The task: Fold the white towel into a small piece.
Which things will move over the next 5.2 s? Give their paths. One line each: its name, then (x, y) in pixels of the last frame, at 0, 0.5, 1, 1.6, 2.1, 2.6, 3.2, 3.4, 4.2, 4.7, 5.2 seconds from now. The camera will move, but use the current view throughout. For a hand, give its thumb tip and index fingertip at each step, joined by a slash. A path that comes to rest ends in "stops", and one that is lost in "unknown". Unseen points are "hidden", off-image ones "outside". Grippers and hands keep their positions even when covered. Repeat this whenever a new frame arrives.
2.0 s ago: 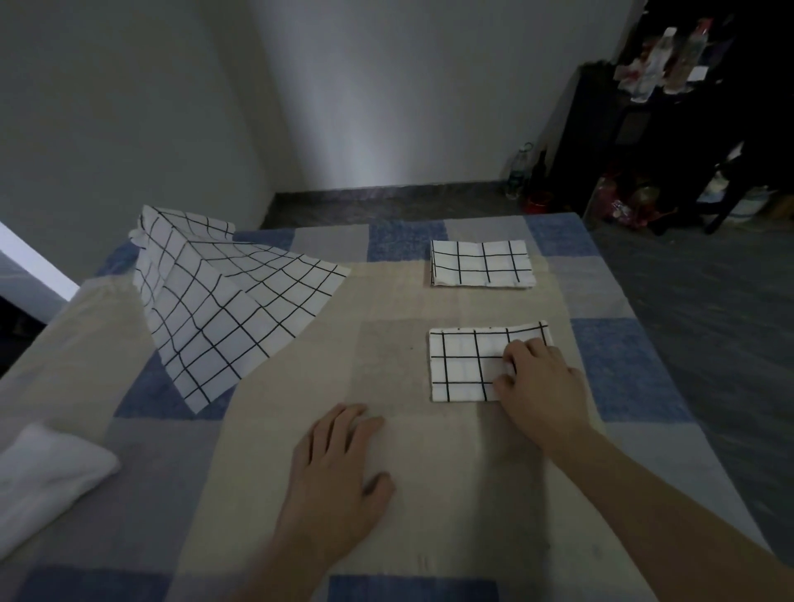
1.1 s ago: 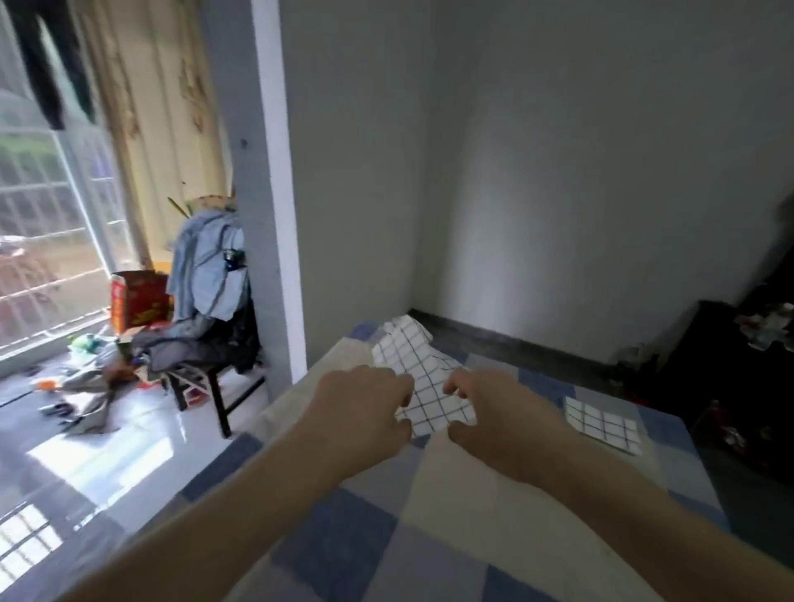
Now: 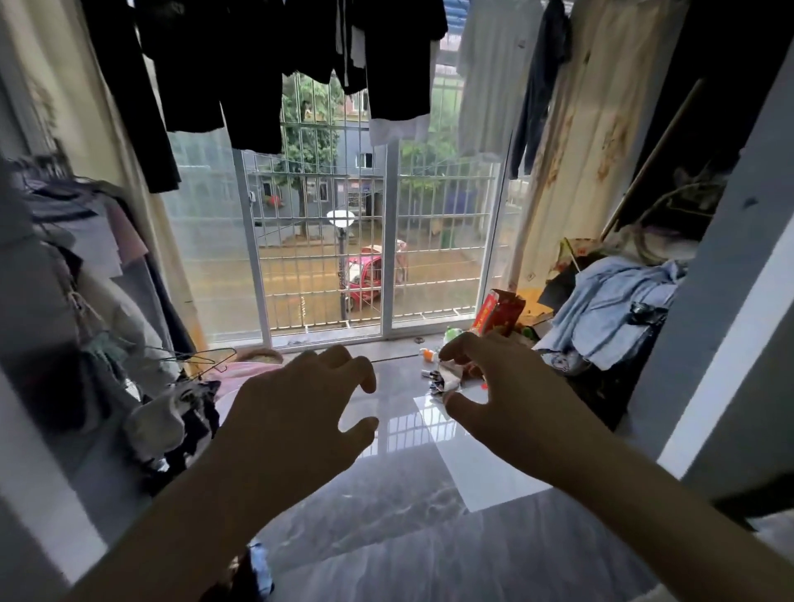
left hand: (385, 423)/(376, 389) (436, 277)/(431, 262) (487, 257)/(485, 248) (596, 242)/(598, 238) (744, 291)/(748, 289) outside outside outside outside outside outside
right hand: (433, 390)/(430, 347) (456, 265)/(455, 245) (509, 251)/(509, 238) (615, 249)/(618, 241) (774, 303)/(786, 295) outside outside outside outside outside outside

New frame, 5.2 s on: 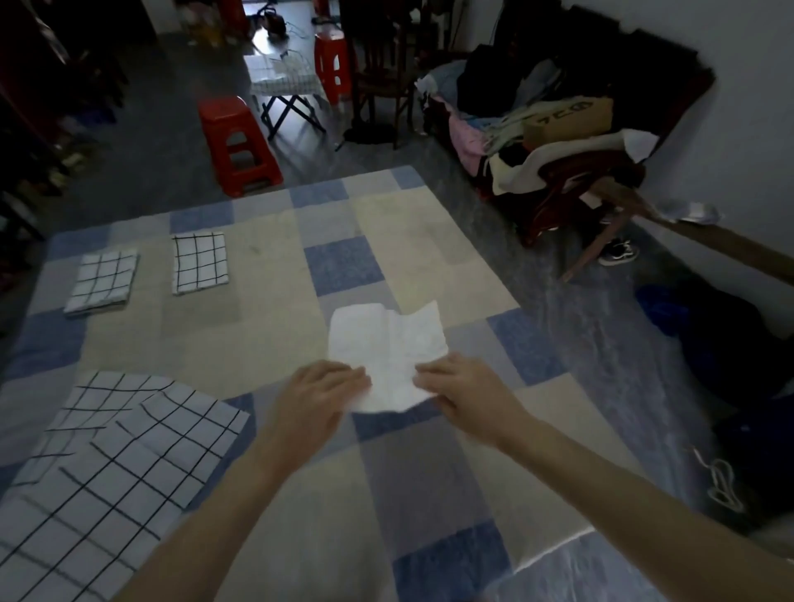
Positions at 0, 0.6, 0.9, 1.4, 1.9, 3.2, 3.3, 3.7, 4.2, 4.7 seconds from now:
white towel: (387, 355) (398, 454) (398, 450) (399, 431) (397, 422) (397, 415) (398, 418) (399, 422) (401, 417) (402, 413)
left hand: (335, 394)/(361, 379) (359, 537)/(370, 524) (366, 504)/(370, 506) (356, 442)/(354, 442) (348, 409)/(344, 399) (400, 477)/(406, 437) (397, 480)/(403, 430) (406, 467)/(408, 424) (413, 469)/(410, 421) (388, 418)/(364, 388)
right hand: (439, 401)/(423, 392) (449, 505)/(448, 489) (447, 540)/(452, 507) (455, 430)/(455, 428) (438, 392)/(441, 380) (414, 432)/(417, 401) (393, 458)/(397, 414) (436, 454)/(452, 428) (424, 431)/(435, 431) (427, 409)/(428, 408)

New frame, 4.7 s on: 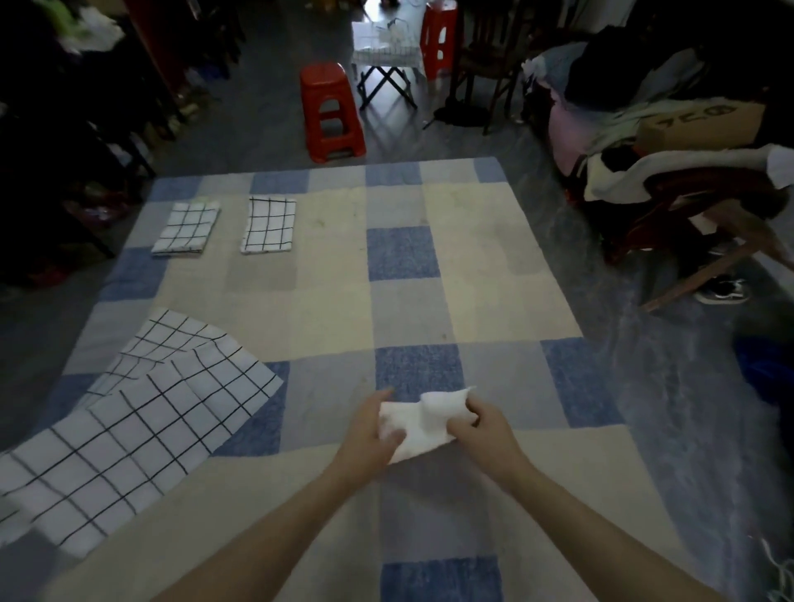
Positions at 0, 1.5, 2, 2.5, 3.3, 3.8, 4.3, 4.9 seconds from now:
white towel: (426, 422) (477, 447) (465, 428) (461, 429) (459, 439) (458, 444) (448, 446) (441, 447)
left hand: (409, 425)/(392, 387) (428, 445)/(415, 423) (418, 440)/(405, 417) (453, 511)/(452, 460) (459, 526)/(460, 465) (438, 495)/(436, 452) (446, 499)/(441, 446) (454, 501)/(448, 450)
right hand: (450, 427)/(453, 425) (475, 439)/(479, 441) (466, 431)/(469, 419) (464, 429)/(469, 423) (471, 463)/(466, 459) (470, 449)/(462, 441) (464, 465)/(457, 437) (441, 431)/(446, 410)

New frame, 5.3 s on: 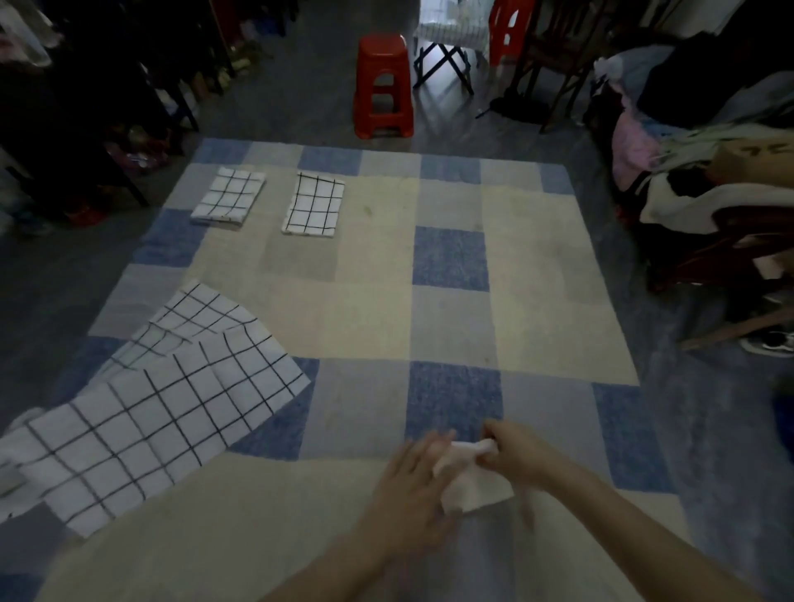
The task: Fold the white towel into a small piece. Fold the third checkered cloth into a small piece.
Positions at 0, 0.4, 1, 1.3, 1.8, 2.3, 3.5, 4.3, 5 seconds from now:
white towel: (473, 475) (440, 370) (470, 250) (466, 221) (507, 226) (504, 218) (507, 225) stops
white checkered cloth: (155, 412) (155, 412) (155, 412) (155, 412) (155, 412) (155, 412) (155, 412) (161, 398) (215, 396)
left hand: (458, 512)/(459, 457) (375, 333)/(372, 314) (427, 271)/(428, 261) (426, 276)/(426, 262) (427, 276)/(429, 262) (427, 274)/(429, 261) (149, 537)/(146, 506) (124, 498)/(146, 492) (132, 526)/(122, 469)
right hand: (478, 452)/(484, 446) (452, 358)/(455, 354) (486, 252)/(490, 249) (474, 214)/(485, 205) (518, 218)/(541, 208) (519, 210)/(529, 197) (299, 400)/(300, 383) (51, 586)/(89, 449) (220, 457)/(208, 465)

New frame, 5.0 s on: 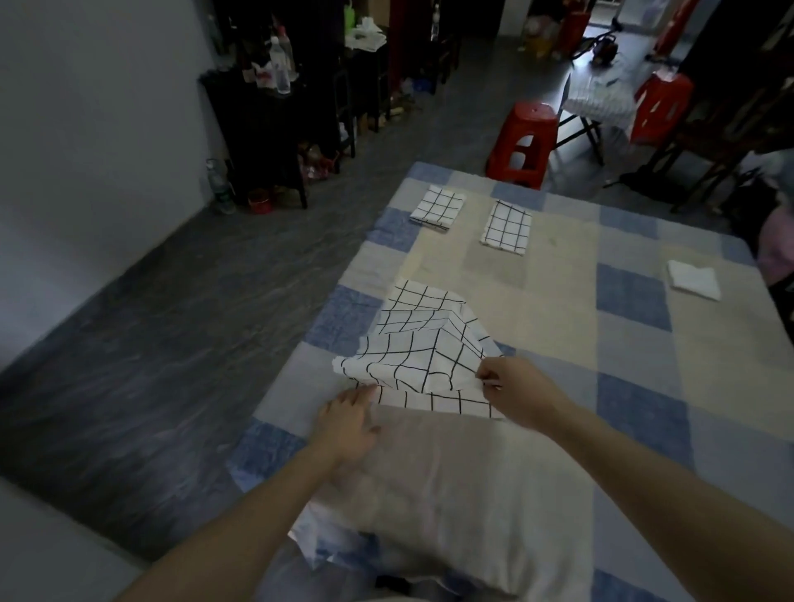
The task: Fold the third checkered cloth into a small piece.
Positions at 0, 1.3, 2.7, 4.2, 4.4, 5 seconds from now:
white checkered cloth: (424, 354) (550, 399) (643, 295) (609, 450) stops
left hand: (381, 425)/(374, 382) (523, 413)/(532, 375) (547, 297)/(561, 286) (599, 455)/(595, 413) (564, 433)/(556, 395) (564, 433)/(556, 395)
right hand: (492, 384)/(482, 387) (715, 435)/(706, 435) outside (636, 448)/(643, 414) (676, 451)/(685, 419) (675, 450)/(687, 419)

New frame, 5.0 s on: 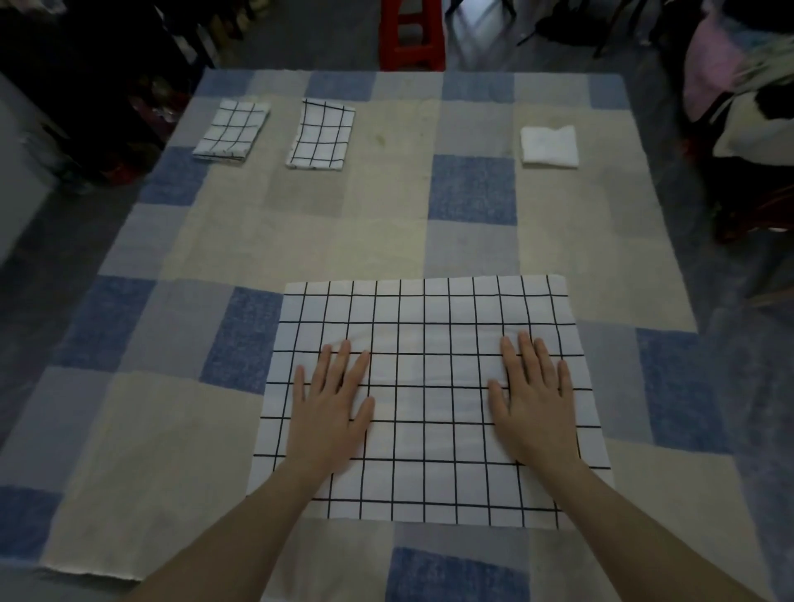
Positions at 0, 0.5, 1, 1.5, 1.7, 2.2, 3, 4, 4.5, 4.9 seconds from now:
white checkered cloth: (428, 397) (428, 397) (432, 400) (445, 397) (443, 374) (462, 220) (455, 393) (462, 376) (458, 370) (458, 370)
left hand: (368, 396)/(359, 351) (365, 394)/(361, 349) (307, 342)/(312, 340) (325, 299)/(320, 303) (339, 271)/(331, 261) (261, 263)/(288, 253) (303, 398)/(299, 392) (437, 380)/(443, 341) (432, 372)/(432, 333) (434, 369)/(432, 329)
right hand: (496, 381)/(513, 338) (496, 382)/(509, 338) (522, 323)/(524, 296) (519, 294)/(526, 282) (539, 269)/(541, 263) (624, 281)/(630, 280) (613, 439)/(620, 445) (487, 377)/(518, 343) (487, 362)/(515, 324) (486, 359)/(516, 320)

